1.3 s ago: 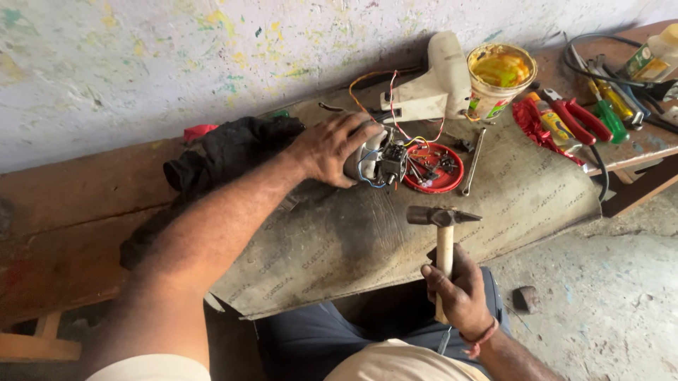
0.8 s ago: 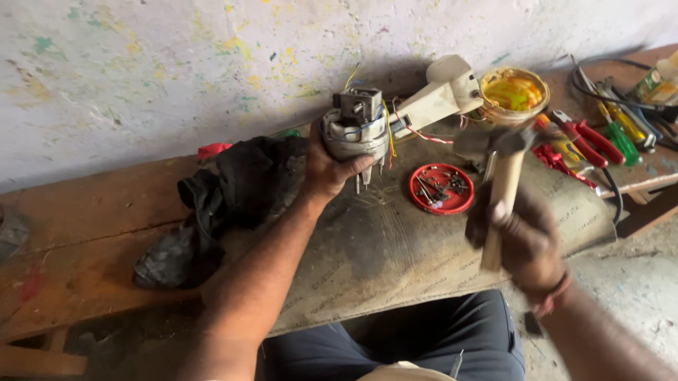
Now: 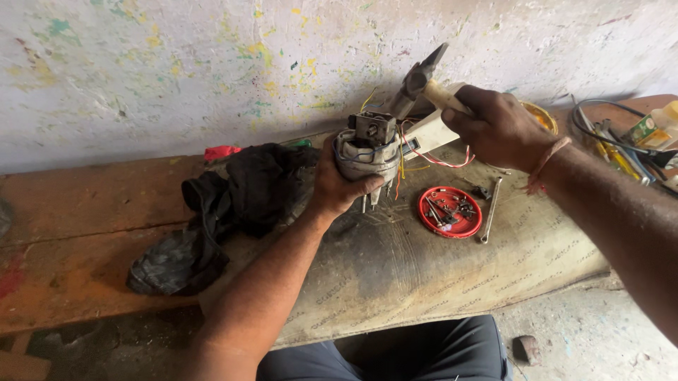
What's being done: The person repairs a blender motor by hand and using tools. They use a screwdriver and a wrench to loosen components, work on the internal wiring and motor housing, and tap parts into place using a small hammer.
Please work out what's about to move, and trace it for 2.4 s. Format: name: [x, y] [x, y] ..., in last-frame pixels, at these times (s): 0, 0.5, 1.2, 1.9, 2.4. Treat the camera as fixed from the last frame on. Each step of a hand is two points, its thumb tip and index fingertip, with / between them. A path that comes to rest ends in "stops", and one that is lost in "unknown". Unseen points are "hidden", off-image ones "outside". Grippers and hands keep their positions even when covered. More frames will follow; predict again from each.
grey metal electric motor: [368, 151] [365, 148] [366, 149] [372, 149] [336, 144]
small wooden-handled hammer: [434, 92] [433, 78] [431, 148] [437, 160] [517, 209]
white plastic housing with wires: [433, 129] [430, 126] [453, 108] [456, 113] [426, 102]
left hand: [379, 181]/[353, 131] [378, 179]/[352, 129] [376, 173]/[353, 132] [377, 176]/[355, 131] [321, 145]/[323, 134]
right hand: [445, 113]/[456, 119] [449, 101]/[456, 107] [441, 178]/[448, 169] [443, 189]/[448, 174] [531, 224]/[536, 213]

